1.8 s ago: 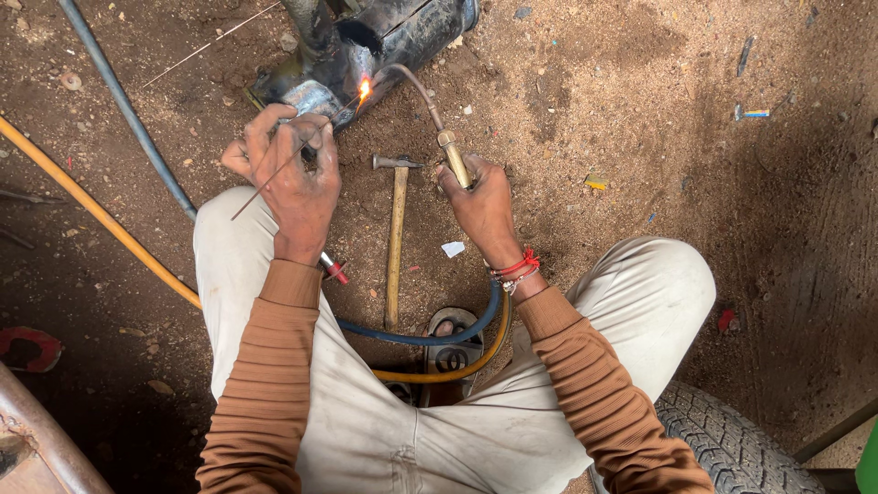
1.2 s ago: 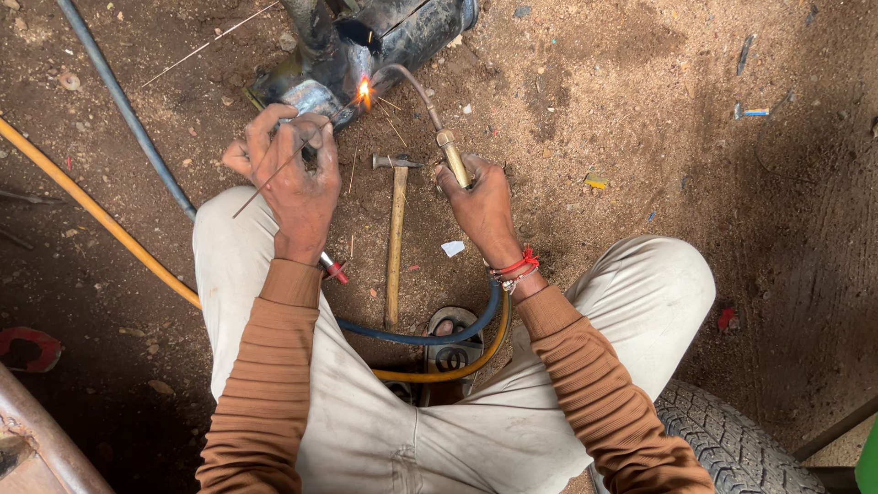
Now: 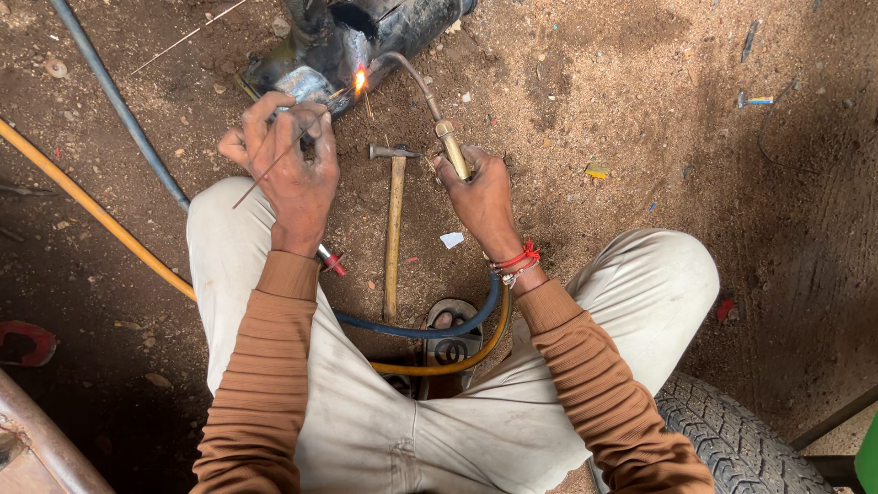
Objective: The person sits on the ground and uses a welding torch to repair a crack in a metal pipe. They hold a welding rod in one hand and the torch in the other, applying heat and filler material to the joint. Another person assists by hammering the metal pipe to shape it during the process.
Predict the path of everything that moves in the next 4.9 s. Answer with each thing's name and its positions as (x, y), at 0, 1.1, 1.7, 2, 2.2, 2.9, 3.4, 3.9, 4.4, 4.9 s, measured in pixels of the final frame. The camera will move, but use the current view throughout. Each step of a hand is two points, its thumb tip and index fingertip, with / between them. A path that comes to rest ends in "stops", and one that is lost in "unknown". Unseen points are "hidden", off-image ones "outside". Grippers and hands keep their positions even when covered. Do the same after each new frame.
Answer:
thin welding filler rod: (292, 145) (296, 144) (297, 142) (298, 141) (299, 141) (299, 141) (293, 123) stops
left hand: (323, 119)/(315, 125) (326, 119)/(318, 123) (325, 119)/(316, 123) (326, 118)/(316, 122) (327, 119)/(317, 123) (328, 115)/(318, 120) (318, 110)/(311, 112) (304, 110)/(282, 106) (308, 114)/(284, 108) (311, 113)/(297, 106)

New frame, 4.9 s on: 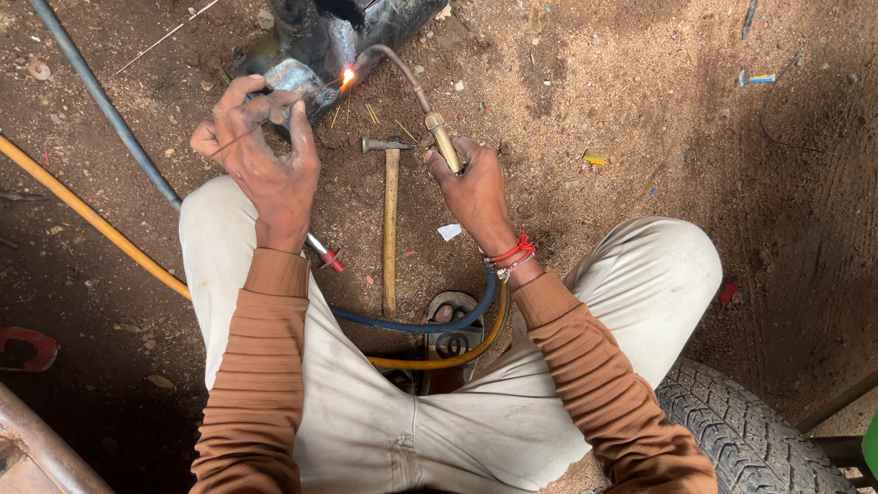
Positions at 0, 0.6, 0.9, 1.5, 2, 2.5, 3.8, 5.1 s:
brass gas welding torch: (435, 122) (435, 122) (436, 121) (434, 120) (432, 121) (432, 123) (390, 166) (389, 164)
thin welding filler rod: (274, 118) (277, 117) (280, 116) (279, 116) (277, 116) (276, 115) (306, 144) (309, 141)
left hand: (299, 106)/(283, 99) (299, 106)/(286, 99) (302, 105)/(287, 98) (302, 104)/(285, 100) (302, 103)/(287, 96) (303, 103)/(289, 97) (318, 128)/(314, 143) (322, 124)/(319, 142)
right hand: (428, 156)/(435, 153) (428, 155)/(434, 157) (428, 155)/(433, 157) (428, 155)/(434, 157) (426, 155)/(431, 159) (426, 157)/(430, 163) (375, 185)/(381, 179) (371, 184)/(378, 174)

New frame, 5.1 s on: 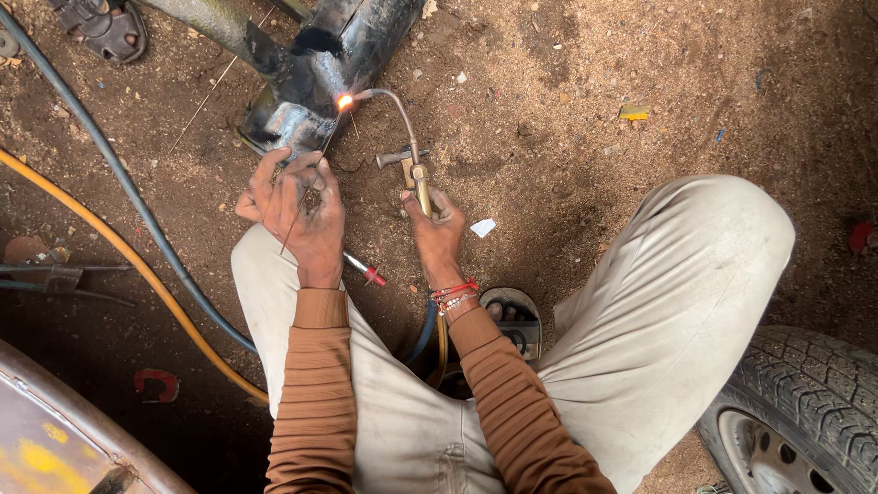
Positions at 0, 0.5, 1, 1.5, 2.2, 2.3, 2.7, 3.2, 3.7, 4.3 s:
brass gas welding torch: (418, 173) (416, 175) (416, 173) (416, 172) (415, 171) (417, 171) (449, 155) (446, 169) (421, 184) (418, 185)
thin welding filler rod: (311, 182) (308, 182) (308, 178) (308, 174) (309, 172) (311, 170) (277, 213) (304, 190) (316, 178) (315, 173)
left hand: (322, 163)/(318, 181) (320, 161)/(318, 177) (321, 159)/(317, 172) (323, 158)/(317, 166) (323, 155)/(318, 167) (323, 154)/(319, 167) (309, 168)/(299, 176) (305, 200)/(297, 208) (311, 192)/(294, 215) (306, 187)/(295, 202)
right hand: (403, 198)/(412, 184) (402, 200)/(410, 185) (401, 198)/(409, 184) (402, 198)/(409, 183) (400, 198)/(408, 183) (400, 198)/(408, 183) (427, 178)/(430, 177) (424, 183)/(429, 191) (400, 200)/(406, 206) (399, 202)/(405, 204)

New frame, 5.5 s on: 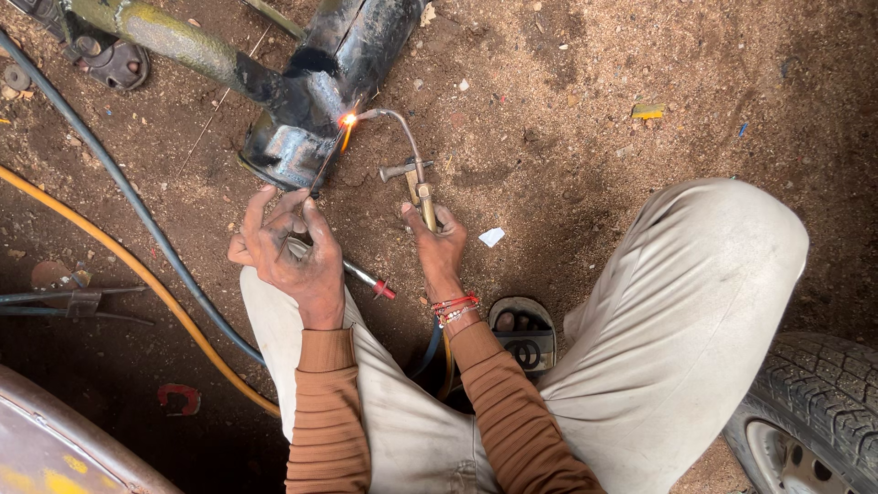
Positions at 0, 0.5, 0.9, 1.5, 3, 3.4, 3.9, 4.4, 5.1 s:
left hand: (309, 202)/(291, 217) (308, 202)/(298, 216) (309, 203)/(300, 217) (308, 201)/(301, 223) (311, 200)/(304, 217) stops

